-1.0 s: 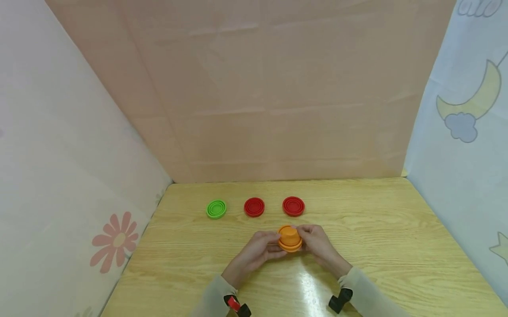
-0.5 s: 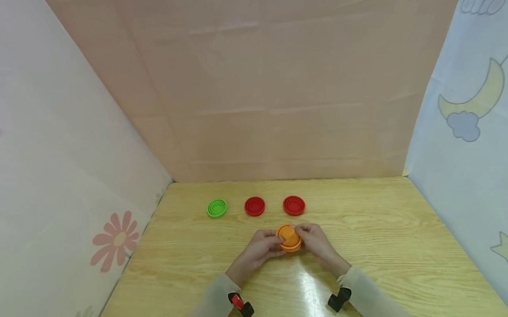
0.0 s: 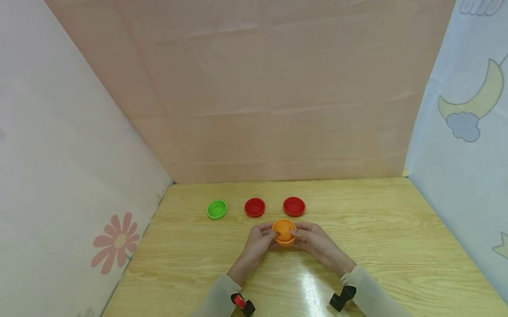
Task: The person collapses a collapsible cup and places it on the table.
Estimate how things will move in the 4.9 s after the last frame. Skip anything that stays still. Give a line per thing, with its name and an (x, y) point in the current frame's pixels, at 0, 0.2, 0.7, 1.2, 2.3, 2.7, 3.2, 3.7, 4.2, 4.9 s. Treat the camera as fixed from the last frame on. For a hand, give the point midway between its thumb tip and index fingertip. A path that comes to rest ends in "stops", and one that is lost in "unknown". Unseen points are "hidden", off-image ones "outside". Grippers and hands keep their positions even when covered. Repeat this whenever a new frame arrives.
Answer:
right hand: (293, 232) (292, 233) (293, 231) (293, 232) (293, 234) (294, 238) (295, 240) (297, 238) (292, 243) (296, 240)

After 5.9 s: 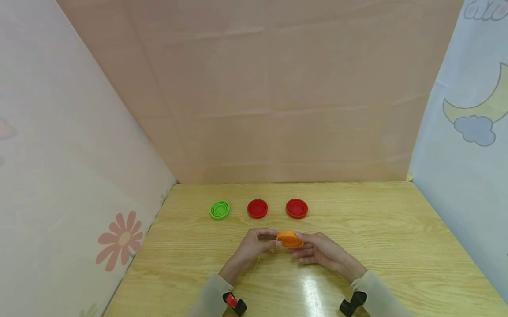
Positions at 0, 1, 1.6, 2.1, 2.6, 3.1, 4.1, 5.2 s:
orange collapsible cup: (290, 240) (290, 238) (288, 240) (292, 238) (295, 231) (303, 226) (333, 211) (340, 208)
left hand: (286, 243) (285, 239) (284, 241) (287, 237) (290, 230) (299, 225) (330, 211) (338, 209)
right hand: (298, 241) (306, 238) (302, 240) (306, 238) (310, 233) (318, 229) (349, 211) (356, 205)

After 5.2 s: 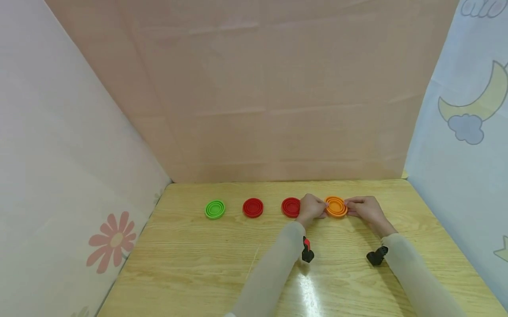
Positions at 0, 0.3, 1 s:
left hand: (335, 208) (334, 208) (324, 201)

